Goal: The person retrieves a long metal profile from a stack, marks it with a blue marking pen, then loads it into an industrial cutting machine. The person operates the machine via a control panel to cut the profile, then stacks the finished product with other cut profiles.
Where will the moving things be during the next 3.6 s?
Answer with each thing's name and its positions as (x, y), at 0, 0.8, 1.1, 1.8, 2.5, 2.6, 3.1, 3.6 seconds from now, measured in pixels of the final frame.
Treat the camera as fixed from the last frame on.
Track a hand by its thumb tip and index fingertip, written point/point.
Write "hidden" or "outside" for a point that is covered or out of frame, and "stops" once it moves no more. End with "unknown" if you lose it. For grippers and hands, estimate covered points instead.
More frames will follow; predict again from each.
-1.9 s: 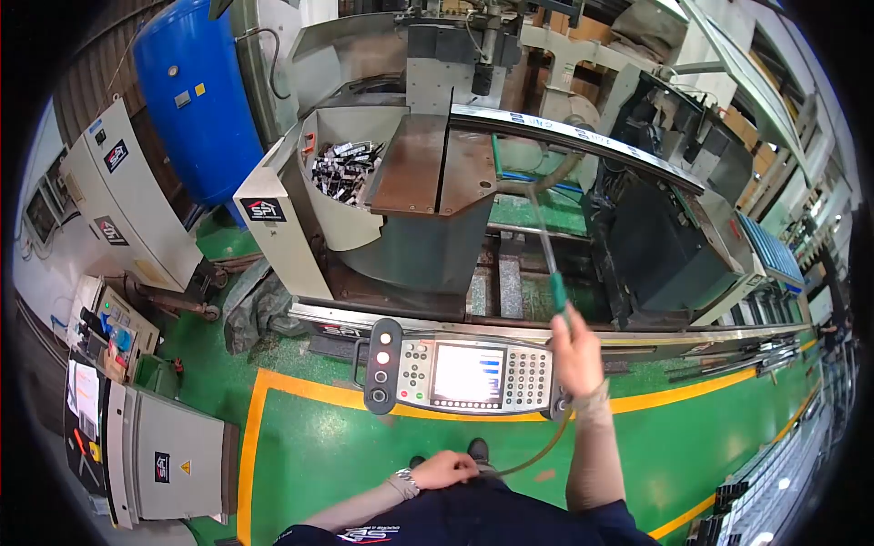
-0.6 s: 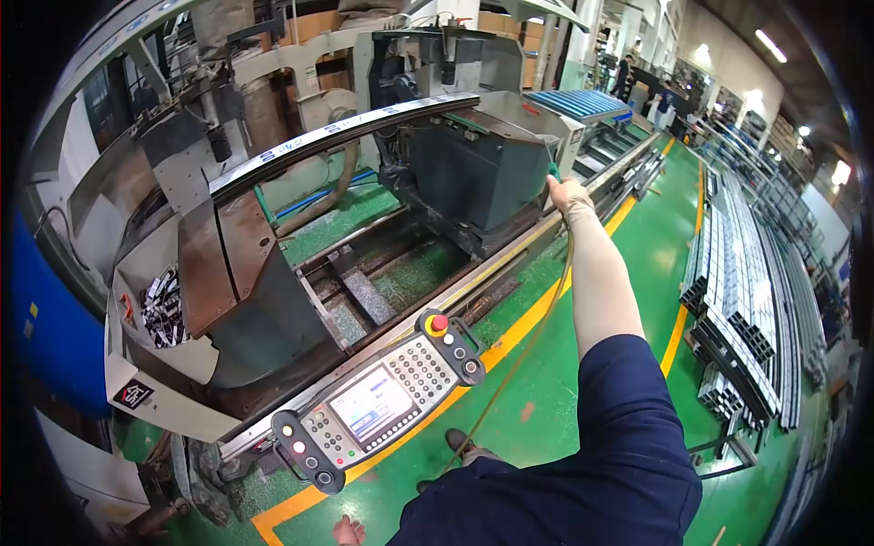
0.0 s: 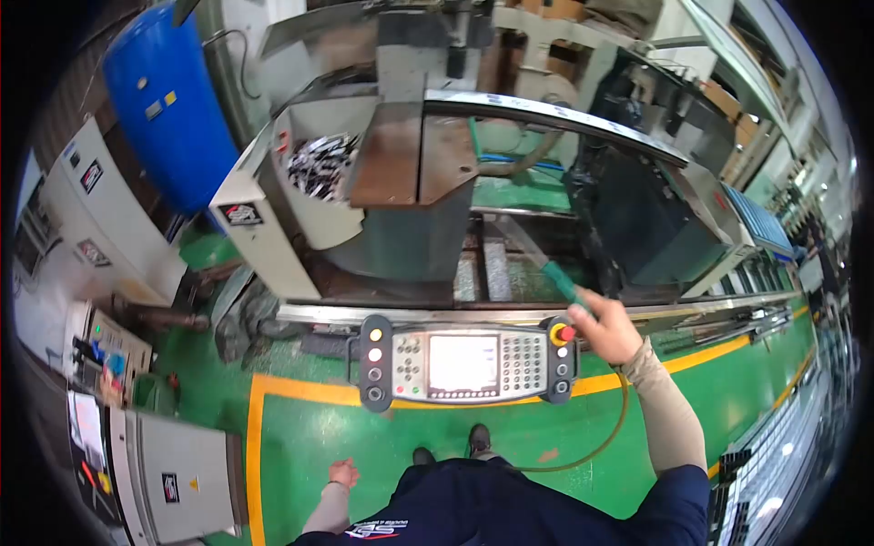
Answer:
green-handled air blow gun with hose: (554, 274) (331, 364) (342, 356) (355, 358) stops
long black metal profile with white film: (563, 117) (563, 117) (563, 117) (563, 117) (535, 110) stops
left hand: (350, 458)/(351, 464) (347, 378)/(346, 386) (351, 360)/(348, 362) (359, 393)/(366, 400) (371, 387)/(370, 381) stops
right hand: (573, 314)/(564, 299) (460, 421)/(466, 405) (495, 462)/(501, 451) (557, 317)/(558, 306) (513, 121)/(516, 103) stops

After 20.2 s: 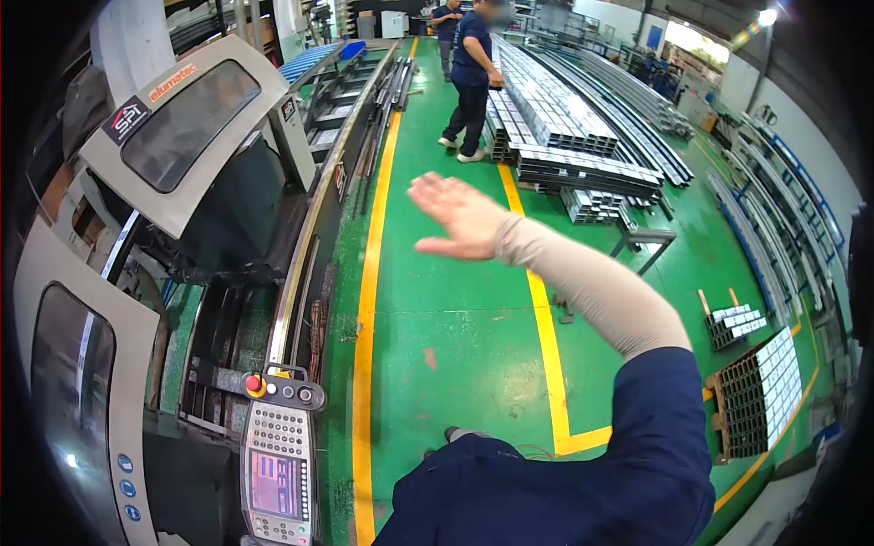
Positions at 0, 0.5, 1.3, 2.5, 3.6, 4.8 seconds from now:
left hand: (301, 540)/(317, 541) (301, 543)/(316, 544) outside outside (475, 287)/(466, 293) (542, 165)/(538, 171)
right hand: (434, 237)/(430, 181) (470, 238)/(486, 205) (492, 416)/(507, 412) (488, 360)/(503, 336) (590, 143)/(591, 130) (596, 142)/(597, 135)

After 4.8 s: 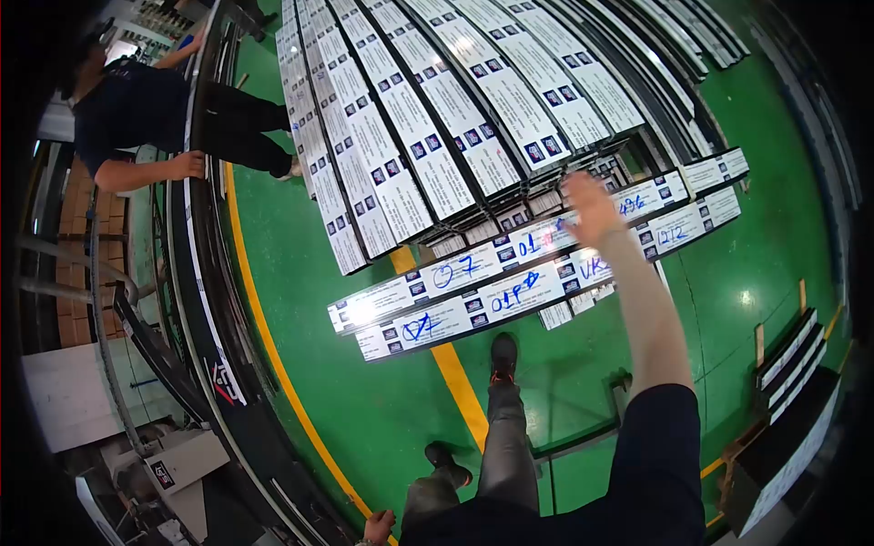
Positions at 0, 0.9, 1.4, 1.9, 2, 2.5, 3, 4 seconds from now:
left hand: (390, 511)/(390, 509) (417, 365)/(419, 353) (363, 480)/(360, 483) (367, 481)/(373, 470) (354, 485)/(361, 477) (332, 530)/(341, 528) outside outside
right hand: (564, 222)/(569, 183) (511, 245)/(490, 254) (443, 195)/(387, 207) (328, 361)/(338, 350) (399, 420)/(407, 399) (355, 472)/(371, 457) (291, 485)/(294, 471) outside

